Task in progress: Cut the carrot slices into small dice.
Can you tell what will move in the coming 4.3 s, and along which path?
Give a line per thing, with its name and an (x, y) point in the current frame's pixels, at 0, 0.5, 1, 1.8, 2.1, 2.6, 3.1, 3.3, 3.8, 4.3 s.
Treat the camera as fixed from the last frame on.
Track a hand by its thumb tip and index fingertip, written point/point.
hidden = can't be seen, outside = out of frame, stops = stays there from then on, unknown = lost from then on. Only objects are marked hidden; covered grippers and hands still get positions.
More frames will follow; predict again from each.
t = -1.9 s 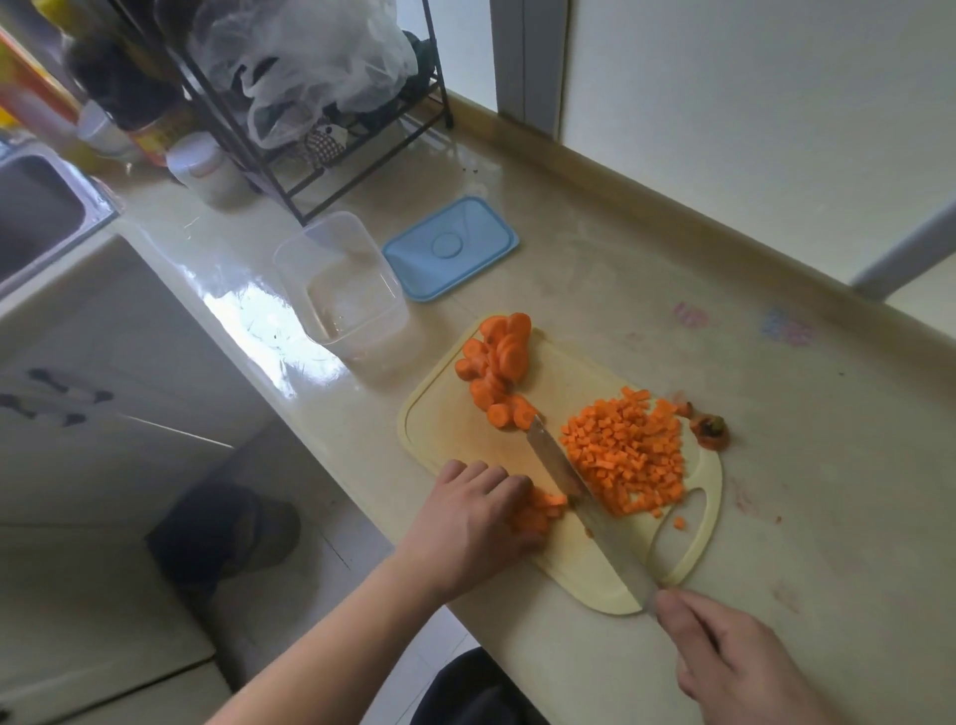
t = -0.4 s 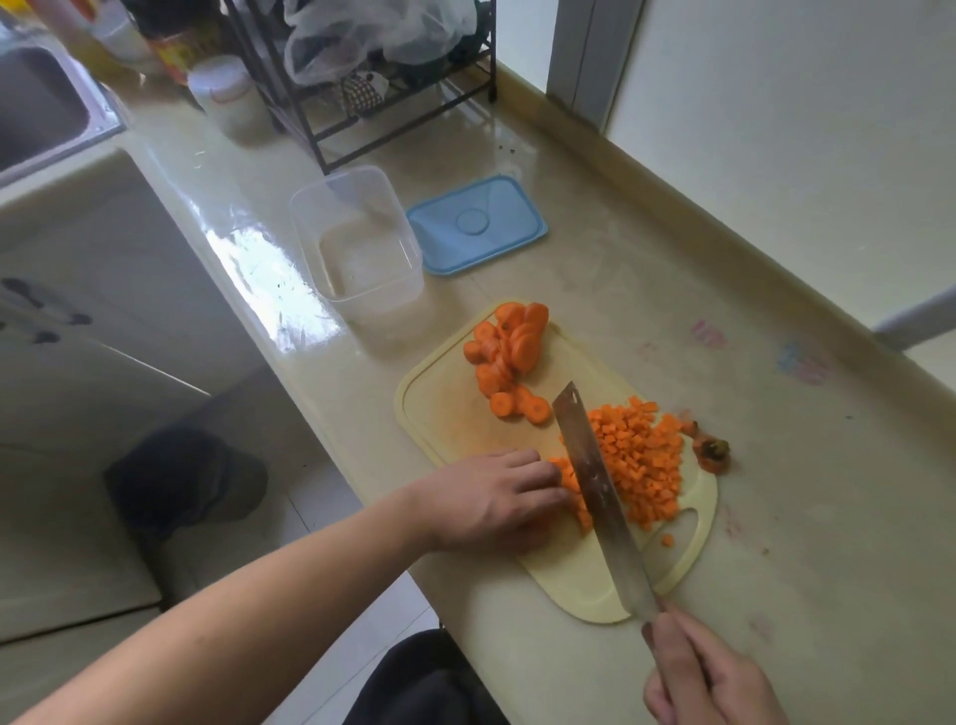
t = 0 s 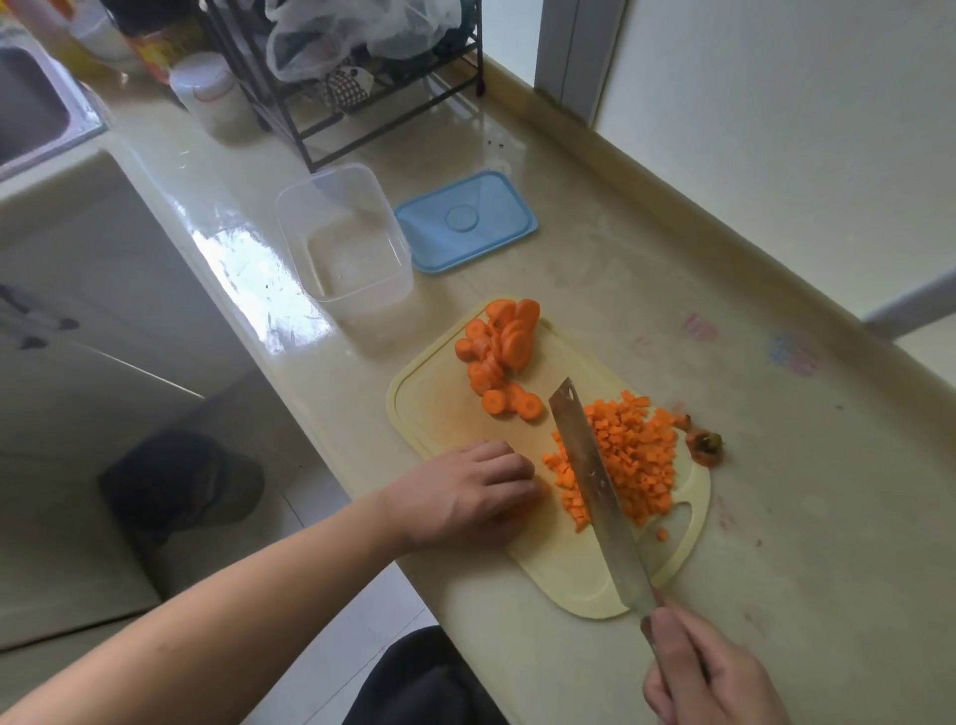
steel cleaver: (606, 516) (577, 530) (568, 525) (577, 545) (583, 519) (580, 542) (574, 529) (573, 539) (575, 506) (581, 512)
left hand: (524, 508)/(537, 477) (515, 507)/(517, 475) (535, 518)/(527, 498) (524, 530)/(535, 512) (531, 529)/(537, 511) (517, 515)/(535, 499) (520, 517)/(526, 506) (517, 518)/(526, 506) (513, 516)/(523, 507) (495, 504)/(499, 495)
right hand: (641, 624)/(608, 619) (607, 625)/(587, 594) (607, 605)/(580, 590) (674, 657)/(618, 595) (633, 581)/(582, 583) (651, 630)/(595, 592) (642, 596)/(600, 627) (651, 630)/(588, 584) (635, 568)/(610, 619) (642, 578)/(607, 627)

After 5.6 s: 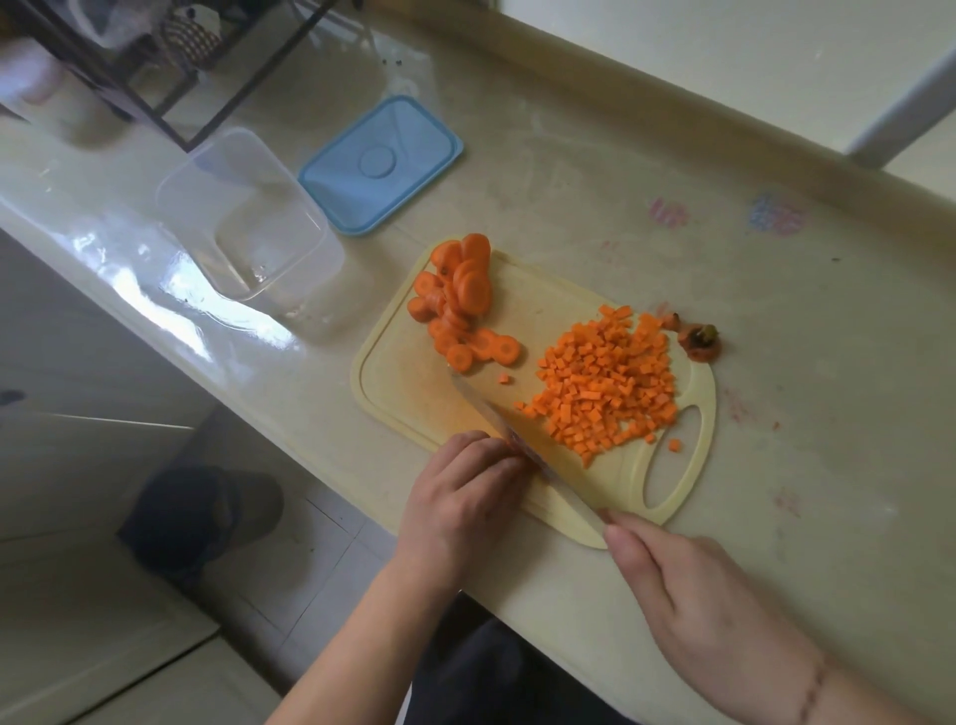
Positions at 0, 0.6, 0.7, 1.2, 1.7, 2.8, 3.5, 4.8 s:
steel cleaver: (547, 471) (561, 498) (549, 488) (551, 488) (532, 488) (642, 470) (604, 477) (586, 480)
bunch of carrot strips: (517, 453) (509, 457) (508, 458) (501, 461) hidden (611, 421) hidden hidden
round carrot slice: (474, 290) (474, 290) (474, 290) (474, 290) (474, 290) (474, 290) hidden (460, 249)
left hand: (516, 464)/(517, 451) (516, 469)/(514, 460) (515, 465)/(514, 461) (491, 471)/(488, 469) (497, 465)/(499, 461) (556, 454)/(540, 456) (513, 331)/(534, 323) (487, 262)/(467, 212)
right hand: (625, 531)/(580, 535) (646, 577)/(586, 546) (628, 553)/(592, 575) (647, 560)/(599, 585) (608, 551)/(570, 575) (707, 542)/(695, 502) (668, 556)/(683, 517) (617, 601)/(615, 558)

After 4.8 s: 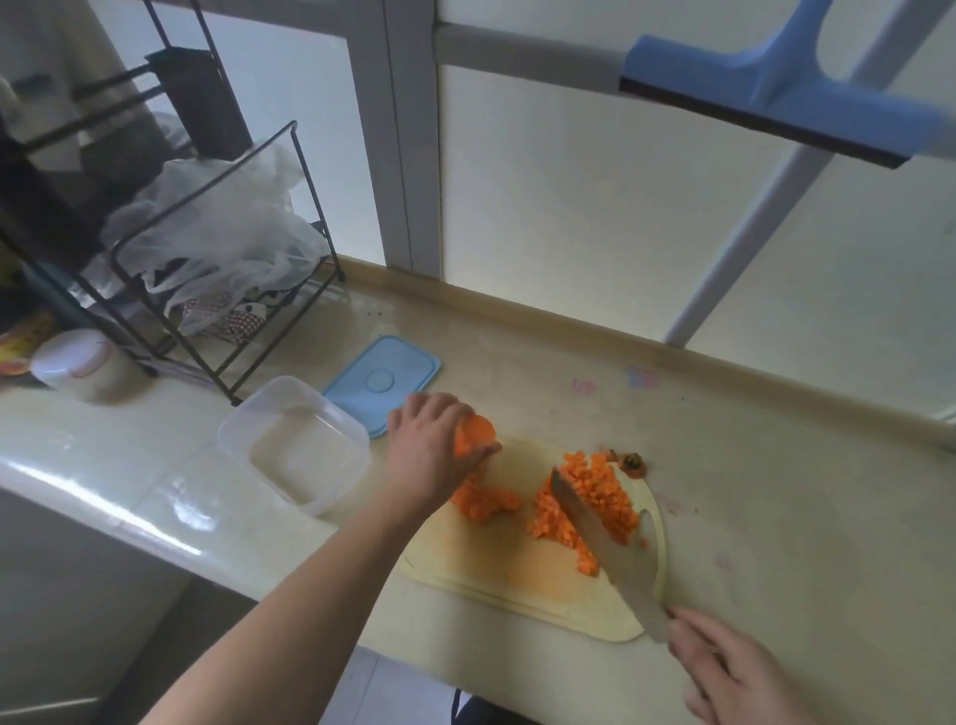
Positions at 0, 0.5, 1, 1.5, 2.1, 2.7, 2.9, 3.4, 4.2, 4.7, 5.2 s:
steel cleaver: (617, 565) (541, 501) (503, 484) (543, 523) (589, 595) (610, 576) (616, 589) (626, 585) (608, 582) (617, 596) (616, 600)
round carrot slice: (474, 435) (468, 548) (472, 556) (482, 572) (508, 582) (553, 574) (547, 576) hidden hidden hidden hidden
left hand: (499, 442)/(470, 410) (486, 564)/(466, 527) (487, 572)/(470, 533) (500, 590)/(478, 545) (517, 593)/(504, 564) (562, 595)/(556, 574) (550, 602)/(550, 582) (548, 601)/(554, 578) (557, 590)/(554, 581) (556, 593)/(551, 587) (551, 597)/(547, 593)
right hand: (667, 624)/(648, 618) (547, 538)/(532, 562) (502, 524)/(491, 544) (561, 574)/(549, 594) (646, 652)/(625, 620) (676, 631)/(640, 600) (692, 642)/(653, 592) (711, 613)/(645, 577) (660, 600)/(612, 591) (673, 617)/(625, 606) (684, 628)/(627, 605)

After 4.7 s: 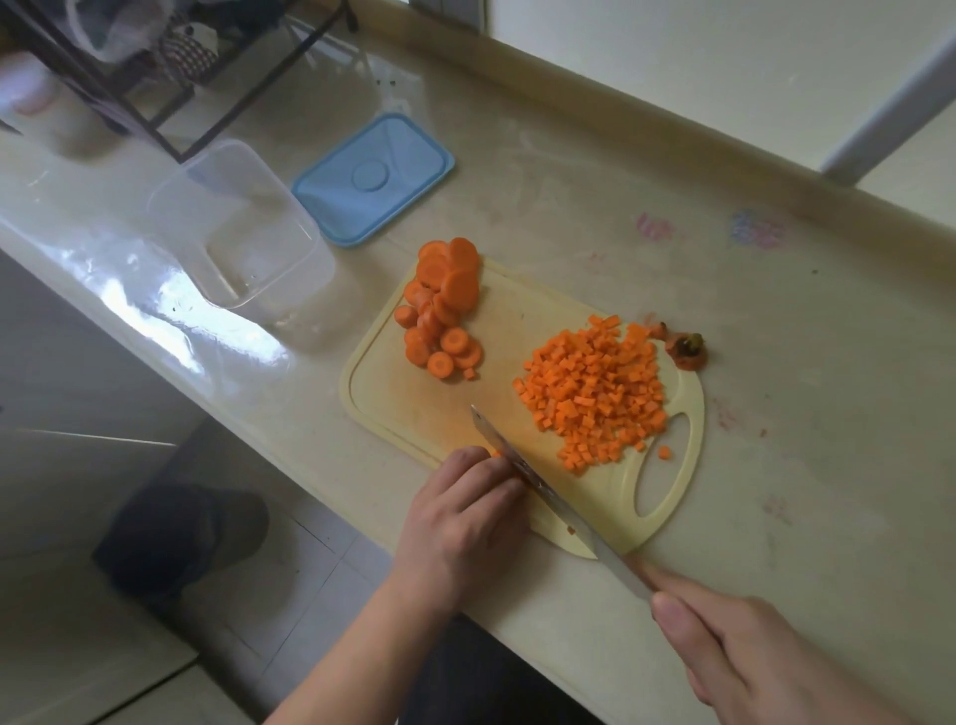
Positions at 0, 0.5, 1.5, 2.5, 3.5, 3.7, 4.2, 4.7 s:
steel cleaver: (572, 519) (569, 523) (553, 521) (569, 525) (656, 599) (701, 568) (673, 504) (552, 476)
round carrot slice: hidden hidden (517, 448) (526, 457) (519, 452) (516, 453) (497, 454) (503, 450)
left hand: (519, 483)/(517, 474) (512, 485)/(510, 479) (503, 493)/(503, 486) (495, 434)/(498, 414) (508, 423)/(523, 421) (485, 472)/(524, 419) (491, 483)/(487, 430) (508, 464)/(487, 430)
right hand: (646, 575)/(580, 534) (657, 597)/(584, 534) (633, 580)/(566, 540) (646, 603)/(611, 535) (781, 703)/(742, 580) (818, 695)/(766, 603) (748, 630)/(722, 591) (622, 558)/(575, 506)

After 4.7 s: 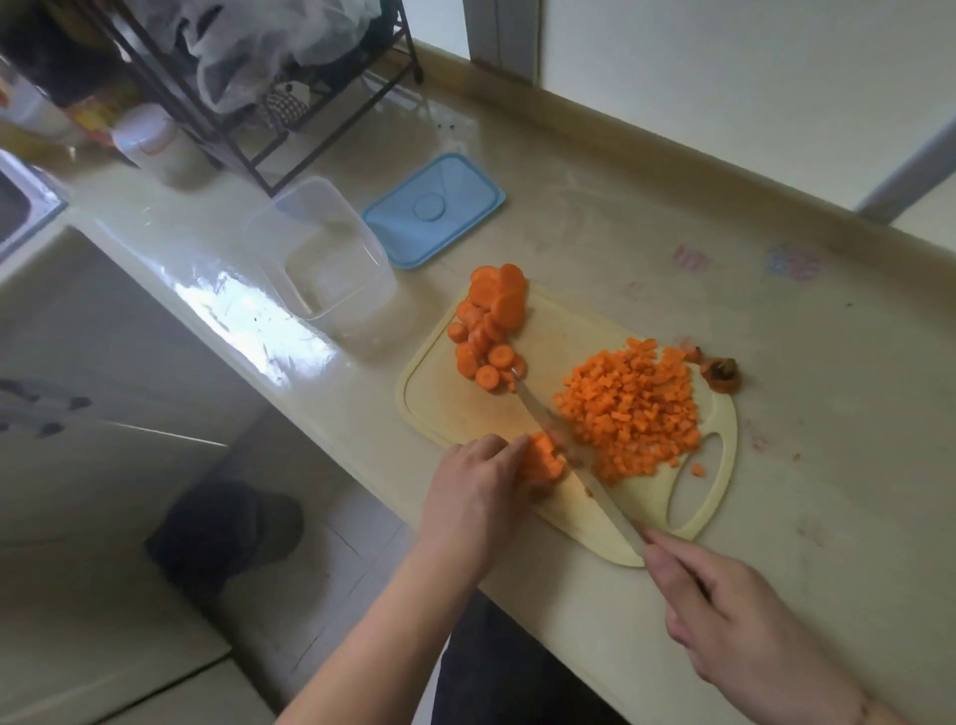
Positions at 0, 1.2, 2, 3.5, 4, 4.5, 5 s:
steel cleaver: (590, 480) (589, 468) (594, 472) (603, 488) (594, 476) (601, 508) (600, 490)
left hand: (547, 471)/(527, 440) (550, 471)/(542, 453) (533, 467)/(541, 458) (555, 483)/(551, 470) (551, 482)/(550, 470) (548, 480)/(546, 473) (538, 482)/(534, 474)
right hand: (655, 555)/(610, 510) (654, 530)/(605, 494) (662, 531)/(614, 494) (684, 559)/(625, 513) (679, 526)/(643, 547) (678, 577)/(620, 527) (676, 552)/(621, 551)

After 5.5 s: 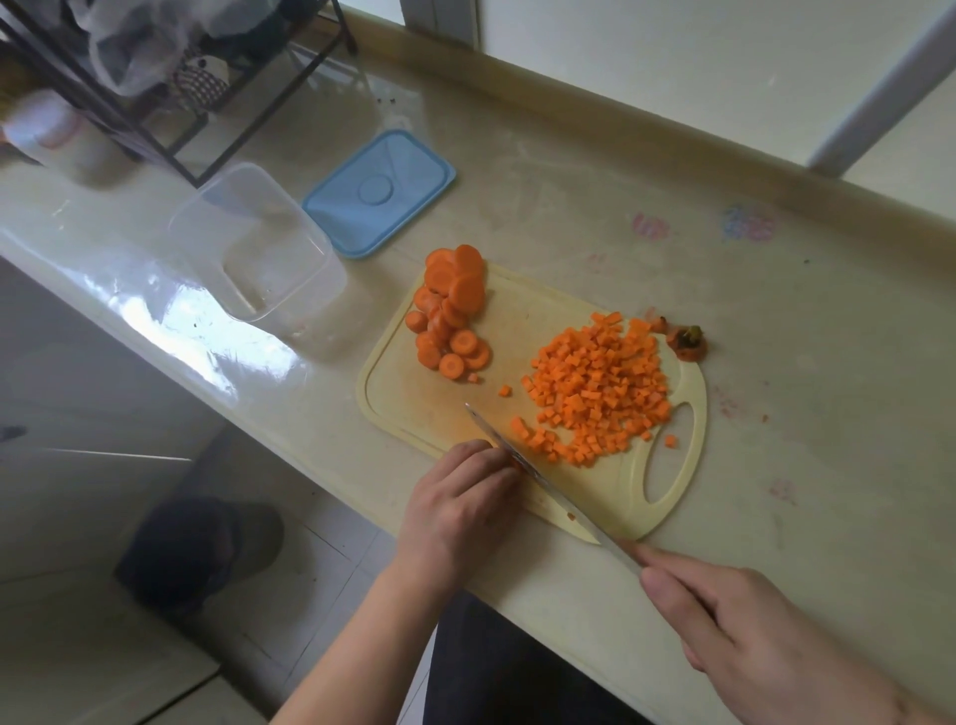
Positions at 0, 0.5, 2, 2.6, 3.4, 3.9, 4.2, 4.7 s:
steel cleaver: (565, 502) (580, 464) (564, 461) (543, 404) (560, 477) (572, 487) (571, 483) (571, 494)
round carrot slice: (468, 293) (468, 293) hidden (414, 380) (508, 440) (506, 442) (505, 443) hidden
left hand: (516, 472)/(515, 462) (507, 463)/(520, 453) (460, 328)/(472, 298) (402, 381)/(410, 358) (510, 465)/(508, 446) (514, 461)/(517, 446) (508, 465)/(508, 451) (509, 465)/(509, 458)
right hand: (642, 568)/(586, 517) (648, 506)/(621, 538) (598, 549)/(607, 527) (562, 481)/(542, 458) (655, 594)/(624, 507) (662, 576)/(607, 517) (634, 543)/(590, 507) (659, 565)/(595, 509)

